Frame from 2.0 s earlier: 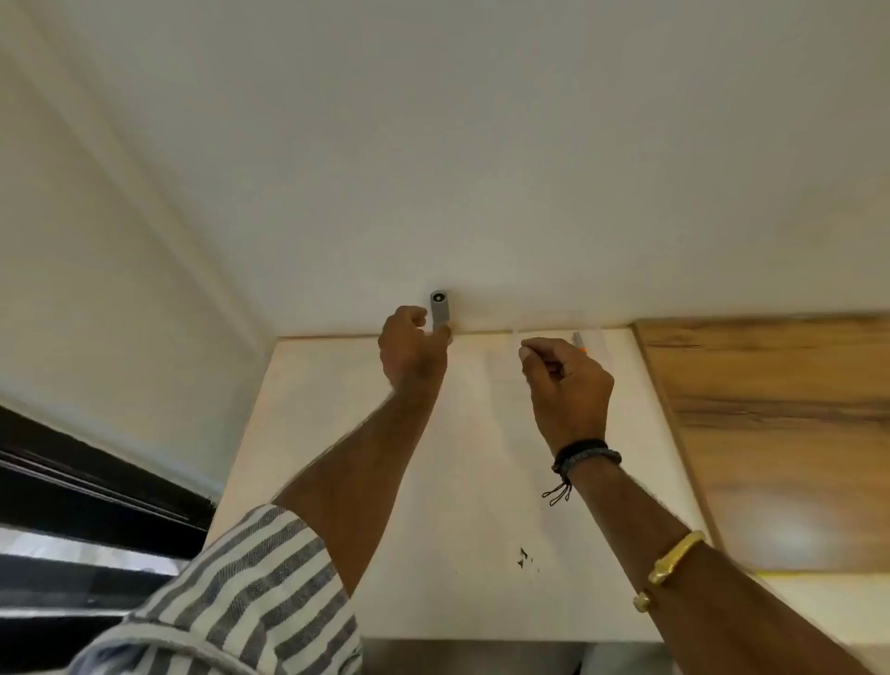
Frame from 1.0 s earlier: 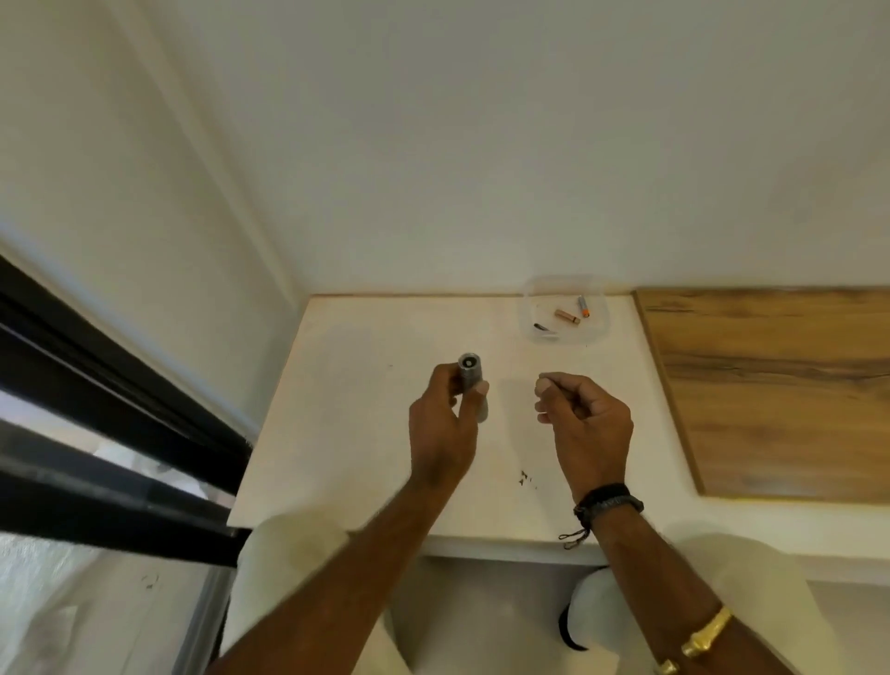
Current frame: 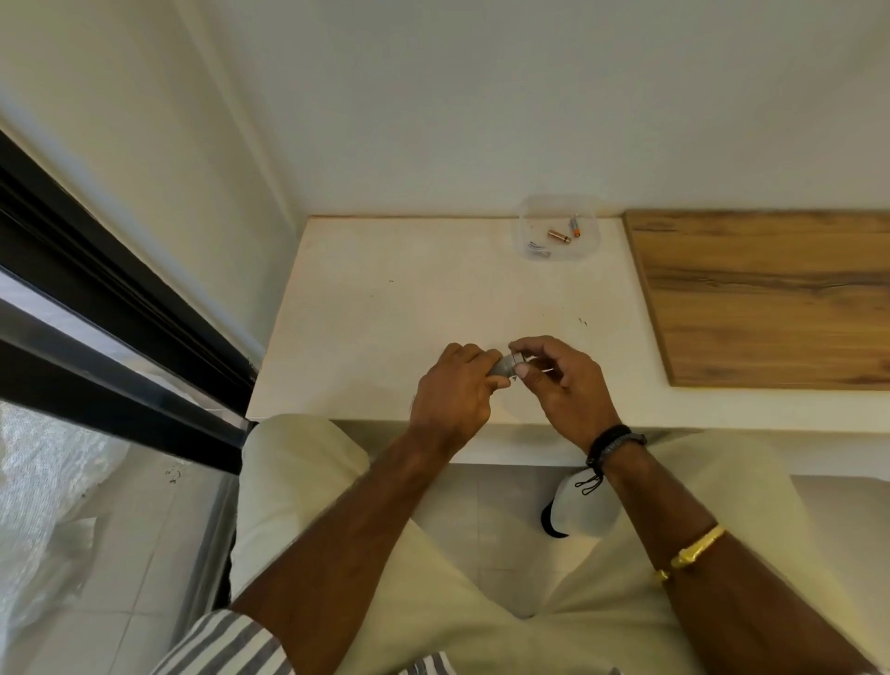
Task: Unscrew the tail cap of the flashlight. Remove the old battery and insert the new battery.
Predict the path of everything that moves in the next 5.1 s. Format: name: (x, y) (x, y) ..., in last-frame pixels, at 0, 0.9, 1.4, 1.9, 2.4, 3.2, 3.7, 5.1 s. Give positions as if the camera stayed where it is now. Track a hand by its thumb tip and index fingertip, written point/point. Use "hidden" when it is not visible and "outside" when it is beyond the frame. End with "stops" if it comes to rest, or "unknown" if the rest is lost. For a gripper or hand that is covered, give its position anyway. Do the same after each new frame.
grey flashlight body: (496, 367) (505, 376) (503, 380) (506, 382) (507, 381) (507, 377) (510, 372) (497, 341)
flashlight tail cap: (519, 362) (529, 372) (527, 377) (530, 378) (531, 378) (534, 373) (534, 371) (564, 351)
left hand: (500, 371)/(496, 357) (507, 378)/(504, 366) (505, 381)/(504, 368) (507, 384)/(506, 373) (507, 383)/(507, 371) (505, 380)/(509, 365) (507, 375)/(512, 364) (501, 351)/(497, 330)
right hand: (517, 363)/(513, 346) (533, 383)/(524, 362) (531, 384)/(524, 365) (531, 383)/(527, 367) (529, 384)/(525, 368) (521, 381)/(522, 352) (533, 378)/(528, 362) (566, 349)/(571, 343)

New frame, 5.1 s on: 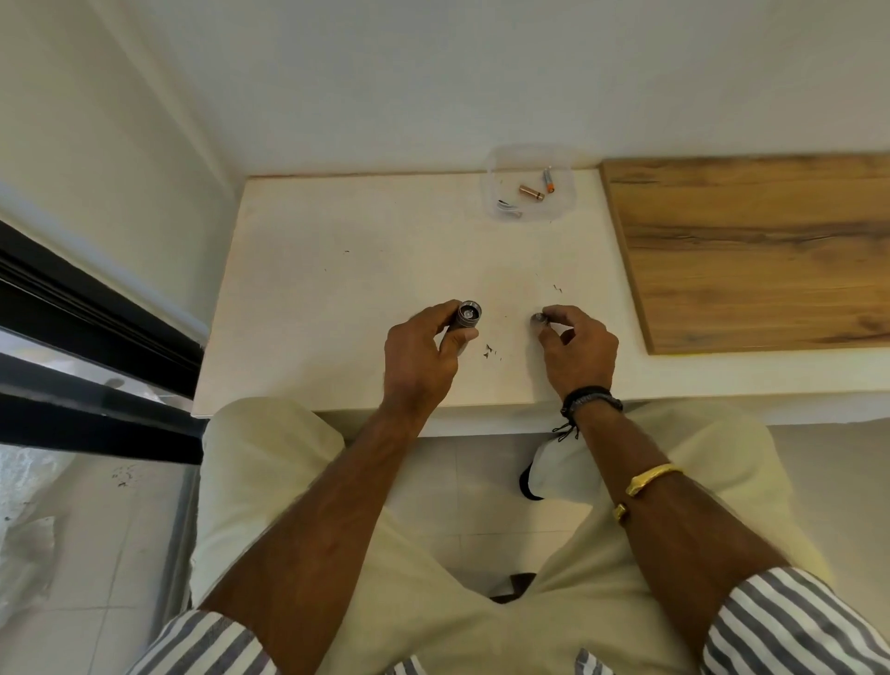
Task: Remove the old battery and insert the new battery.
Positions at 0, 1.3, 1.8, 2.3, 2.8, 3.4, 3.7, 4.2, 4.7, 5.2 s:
grey flashlight body: (464, 317) (477, 327) (443, 309) stops
black battery holder: (469, 313) (514, 333) (517, 325) (517, 325) (508, 338) (499, 355) (499, 361) (497, 352) (500, 343) (502, 352)
copper-colored battery: hidden (515, 331) (519, 323) (519, 323) (511, 337) hidden hidden hidden (547, 321) (556, 318)
left hand: (470, 327)/(465, 304) (464, 335)/(479, 314) (444, 317)/(444, 295) (468, 310)/(422, 261) (490, 339)/(487, 314) (500, 364)/(499, 338) (499, 370)/(503, 346) (500, 357)/(493, 333) (485, 344)/(483, 330) (488, 348)/(494, 331)
right hand: (540, 319)/(546, 311) (530, 339)/(524, 332) (537, 335)/(530, 324) (535, 335)/(529, 324) (527, 347)/(520, 333) (513, 353)/(511, 347) (505, 357)/(504, 352) (512, 347)/(507, 343) (548, 311)/(546, 309) (560, 325)/(564, 316)

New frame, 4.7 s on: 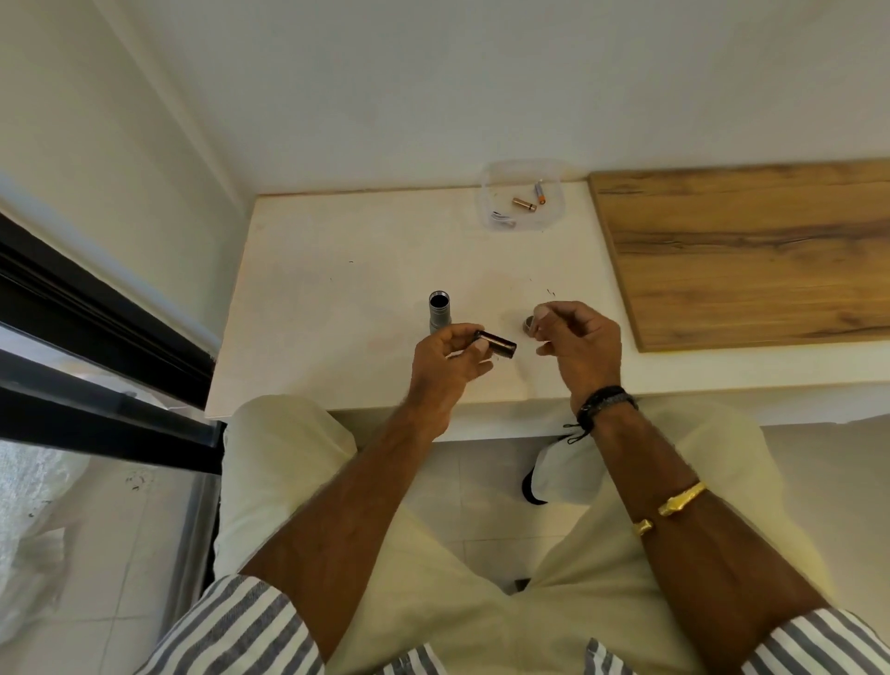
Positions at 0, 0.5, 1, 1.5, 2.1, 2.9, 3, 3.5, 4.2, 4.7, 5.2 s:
black battery holder: (496, 344) (499, 351) (505, 363) (494, 358) (486, 372) (485, 361) (484, 358) (492, 353) (492, 349) (500, 361) (506, 362)
copper-colored battery: hidden hidden (503, 361) (495, 358) (494, 373) (497, 352) (515, 332) (554, 318) stops
copper-colored battery: hidden hidden hidden hidden hidden hidden hidden (495, 353) (497, 351) (507, 365) (513, 363)
left hand: (483, 344)/(480, 332) (485, 348)/(491, 332) (492, 356)/(500, 327) (483, 349)/(495, 336) (483, 359)/(490, 351) (475, 355)/(481, 343) (473, 355)/(479, 343) (488, 353)/(496, 336) (485, 349)/(487, 328) (494, 359)/(493, 337) (501, 363)/(503, 340)
right hand: (541, 312)/(539, 310) (554, 327)/(557, 318) (553, 324)/(557, 314) (509, 368)/(503, 350) (496, 377)/(487, 362) (512, 361)/(505, 352) (527, 343)/(523, 333) (559, 319)/(561, 315) (511, 343)/(508, 333) (507, 351)/(505, 346) (515, 362)/(513, 351)

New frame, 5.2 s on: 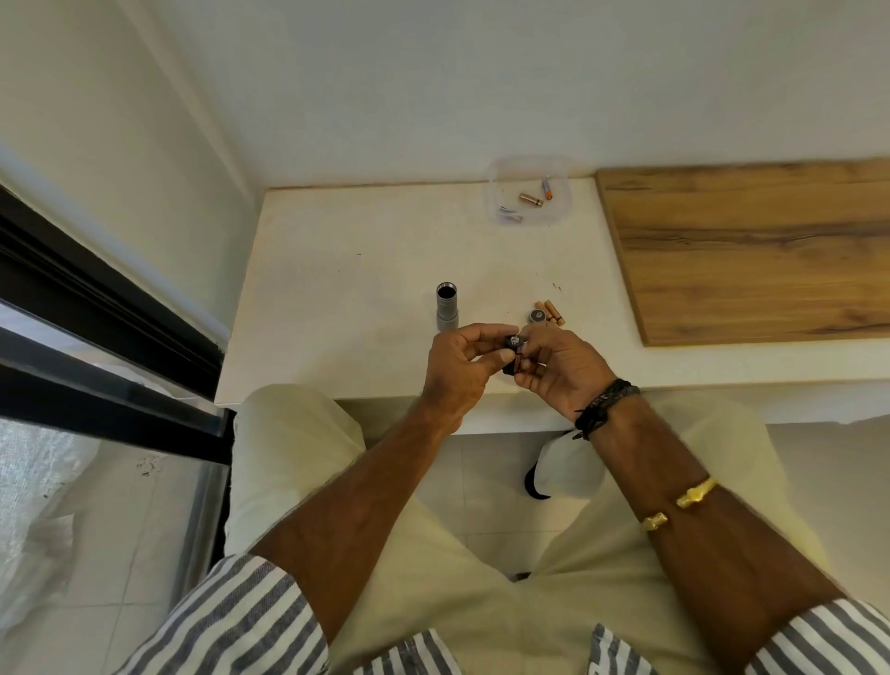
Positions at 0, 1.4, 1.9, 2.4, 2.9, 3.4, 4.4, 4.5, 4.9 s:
black battery holder: (512, 353) (502, 347) (502, 355) (502, 350) (502, 333) (505, 327) (504, 351) stops
copper-colored battery: (519, 355) (566, 310) stops
copper and black battery: (530, 200) (530, 200) (530, 200) (530, 200) hidden hidden (518, 351) (517, 353) (508, 361)
left hand: (507, 355)/(509, 331) (496, 340)/(499, 328) (492, 350)/(498, 343) (494, 345)/(501, 337) (495, 328)/(503, 314) (499, 322)/(506, 311) (502, 344)/(504, 333) stops
right hand: (521, 354)/(519, 342) (569, 318)/(575, 313) (563, 321)/(572, 312) (542, 227)/(537, 218) (528, 187)/(540, 178) (531, 185)/(526, 174) (524, 340)/(532, 331) (522, 342)/(527, 330) (515, 345)/(512, 334)

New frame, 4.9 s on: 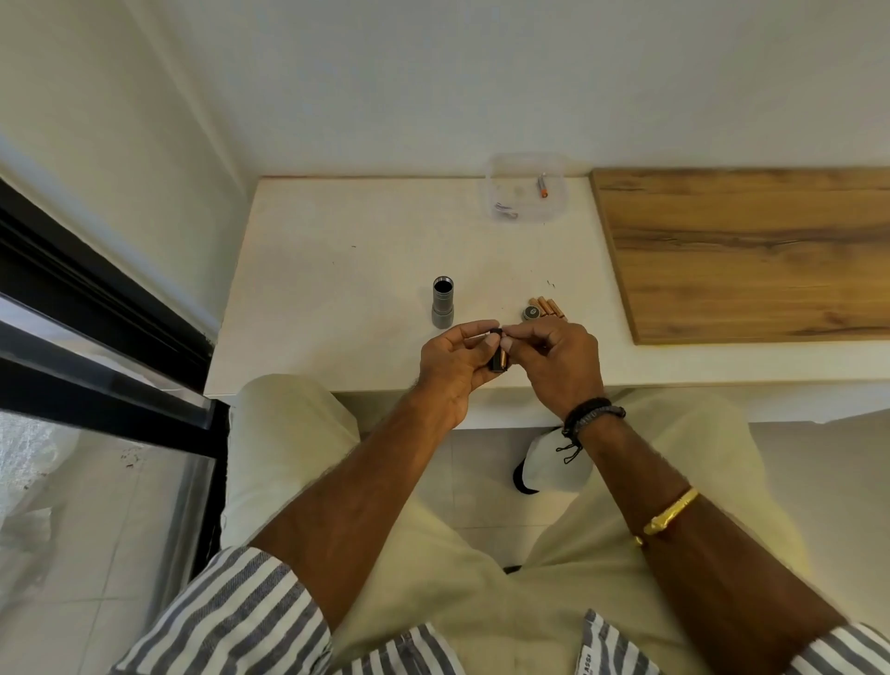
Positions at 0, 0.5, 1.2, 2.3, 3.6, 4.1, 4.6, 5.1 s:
black battery holder: (496, 351) (500, 350) (495, 334) (495, 325) (502, 344) (500, 345) (504, 336) (488, 329)
silver and black battery: (505, 209) (505, 209) (505, 209) (504, 185) (509, 344) (504, 347) hidden hidden
left hand: (496, 342)/(496, 331) (497, 342)/(503, 331) (488, 326)/(491, 320) (486, 320)/(496, 313) (494, 339)/(499, 327) (496, 342)/(500, 330) (496, 332)/(500, 321) (488, 328)/(491, 320)
right hand: (509, 340)/(506, 328) (512, 341)/(510, 332) (532, 222)/(534, 215) (505, 189)/(501, 179) (520, 345)/(513, 332) (513, 352)/(513, 341) (533, 323)/(534, 315) (541, 219)/(539, 222)

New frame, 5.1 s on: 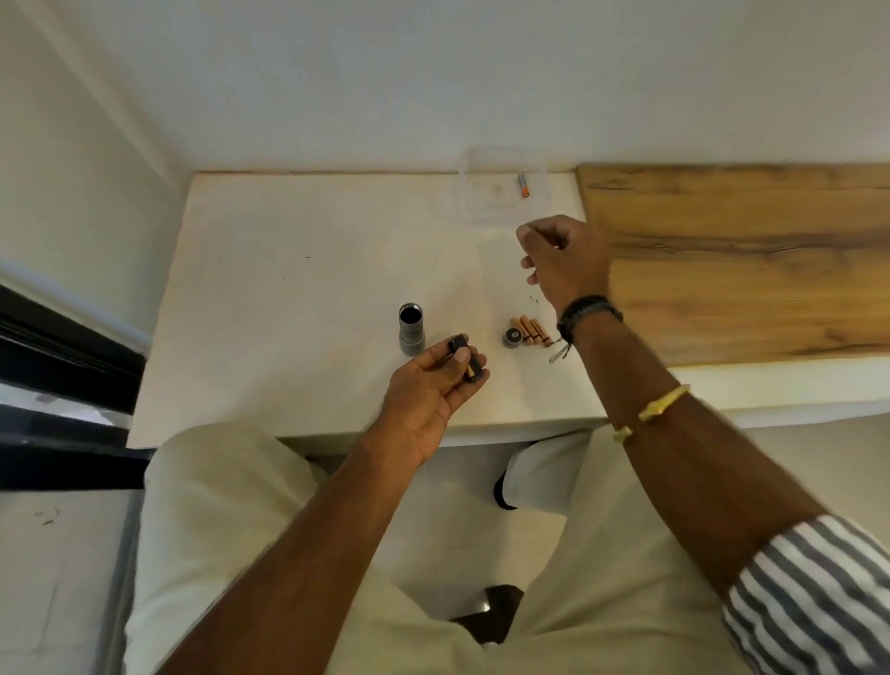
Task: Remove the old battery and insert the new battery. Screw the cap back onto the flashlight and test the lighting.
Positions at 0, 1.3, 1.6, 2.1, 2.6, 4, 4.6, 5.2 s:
grey flashlight body: (412, 328) (412, 328) (412, 328) (412, 328) (412, 328) (412, 328) (431, 335) (462, 369)
black battery holder: (466, 358) (464, 350) (466, 358) (481, 384) (483, 400) (488, 376) (500, 369) (524, 358)
grey and orange battery: (523, 185) (516, 181) (520, 317) (502, 387) (489, 401) (495, 370) (505, 358) (520, 354)
left hand: (465, 359)/(469, 347) (459, 348)/(467, 340) (460, 358)/(467, 349) (479, 385)/(482, 369) (479, 398)/(482, 382) (419, 328)/(386, 297) (445, 338)/(437, 321) (470, 380)/(464, 346)
right hand: (525, 231)/(523, 234) (520, 187)/(519, 185) (524, 324)/(521, 308) (505, 385)/(520, 373) (493, 396)/(494, 383) (487, 381)/(499, 359) (496, 366)/(510, 349) (527, 375)/(527, 346)

